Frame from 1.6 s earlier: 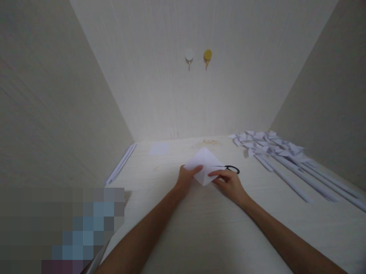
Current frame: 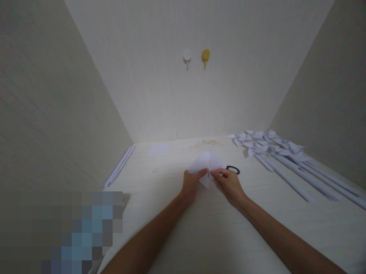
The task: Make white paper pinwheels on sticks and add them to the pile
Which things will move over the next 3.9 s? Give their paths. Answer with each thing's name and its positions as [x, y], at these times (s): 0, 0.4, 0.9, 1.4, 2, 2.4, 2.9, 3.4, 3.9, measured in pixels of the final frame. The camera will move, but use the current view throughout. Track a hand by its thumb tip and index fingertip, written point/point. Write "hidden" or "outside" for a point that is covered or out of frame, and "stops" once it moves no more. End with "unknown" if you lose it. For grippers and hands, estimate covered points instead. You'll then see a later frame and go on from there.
white paper pinwheel: [206, 167] [207, 167] [207, 167] [209, 172] [212, 183] [198, 165] [202, 168] stops
left hand: [207, 169]/[206, 167] [208, 170]/[207, 168] [208, 170]/[206, 168] [208, 171]/[207, 166] [212, 185]/[209, 168] [198, 167]/[189, 157] [202, 168]/[194, 161] [202, 167]/[194, 162] [204, 169]/[196, 162]
right hand: [210, 172]/[210, 176] [210, 172]/[209, 177] [212, 172]/[217, 172] [215, 173]/[224, 169] [215, 185]/[218, 173] [219, 171]/[220, 165] [213, 180]/[210, 176] [209, 179]/[210, 178] [209, 172]/[210, 176]

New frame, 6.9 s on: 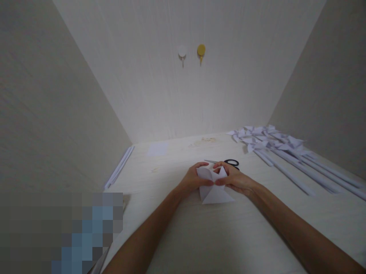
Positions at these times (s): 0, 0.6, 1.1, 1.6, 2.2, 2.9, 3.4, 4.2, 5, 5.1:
white paper pinwheel: [213, 183] [201, 165] [202, 166] [203, 165] [205, 165] [205, 165] [208, 168] [212, 182] [197, 164] [198, 165]
left hand: [214, 185]/[209, 165] [199, 164]/[191, 156] [203, 166]/[193, 158] [205, 167]/[195, 159] [206, 169]/[199, 160] [207, 170]/[200, 161] [208, 170]/[201, 160] [213, 184]/[205, 162] [194, 163]/[178, 157] [195, 163]/[179, 157]
right hand: [216, 184]/[215, 168] [218, 171]/[220, 166] [208, 175]/[209, 174] [209, 170]/[210, 176] [209, 169]/[209, 176] [210, 169]/[214, 171] [212, 169]/[221, 164] [216, 184]/[214, 167] [211, 180]/[209, 176] [208, 183]/[204, 178]

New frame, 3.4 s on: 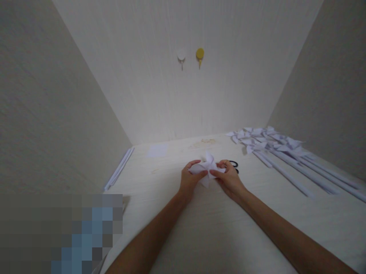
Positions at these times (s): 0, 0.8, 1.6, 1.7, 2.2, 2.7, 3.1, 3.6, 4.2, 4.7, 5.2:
white paper pinwheel: [208, 169] [211, 184] [196, 166] [197, 166] [201, 167] [203, 166] [204, 165] [204, 165] [205, 164] [210, 170] [210, 181]
left hand: [207, 172]/[200, 162] [212, 185]/[205, 164] [194, 164]/[177, 158] [195, 165]/[179, 158] [200, 167]/[184, 158] [203, 168]/[189, 158] [204, 170]/[192, 158] [205, 170]/[193, 159] [206, 171]/[196, 159] [208, 171]/[202, 161] [211, 181]/[206, 166]
right hand: [211, 170]/[220, 165] [215, 185]/[213, 168] [210, 181]/[209, 178] [208, 185]/[203, 180] [205, 176]/[206, 176] [208, 170]/[210, 175] [209, 170]/[212, 176] [209, 170]/[214, 177] [210, 170]/[215, 173] unknown

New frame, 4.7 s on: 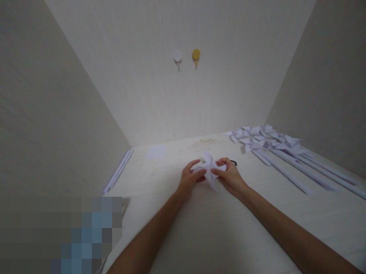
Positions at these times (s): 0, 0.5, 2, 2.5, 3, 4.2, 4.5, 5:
white paper pinwheel: [209, 170] [209, 181] [185, 187] [177, 186] [184, 184] [202, 168] stops
thin wooden toothpick: hidden hidden [143, 179] [158, 173] [170, 169] [207, 170] stops
left hand: [207, 171]/[200, 161] [210, 181]/[205, 166] [178, 188]/[191, 172] [169, 177]/[182, 168] [182, 183]/[188, 172] [203, 172]/[195, 165] stops

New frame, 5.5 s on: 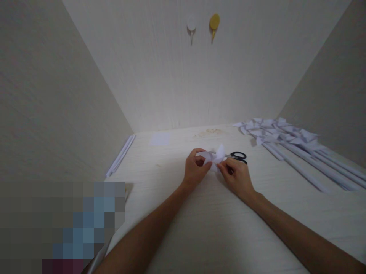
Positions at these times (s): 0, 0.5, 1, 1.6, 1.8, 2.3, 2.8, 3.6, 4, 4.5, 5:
right hand: [219, 165]/[224, 173] [219, 164]/[223, 172] [219, 166]/[221, 173] [218, 166]/[222, 173] [219, 166]/[223, 174] [218, 167]/[223, 174] [218, 166]/[221, 174] [218, 166]/[214, 168] [220, 166]/[216, 170] [221, 163]/[216, 165] [221, 163]/[216, 165]

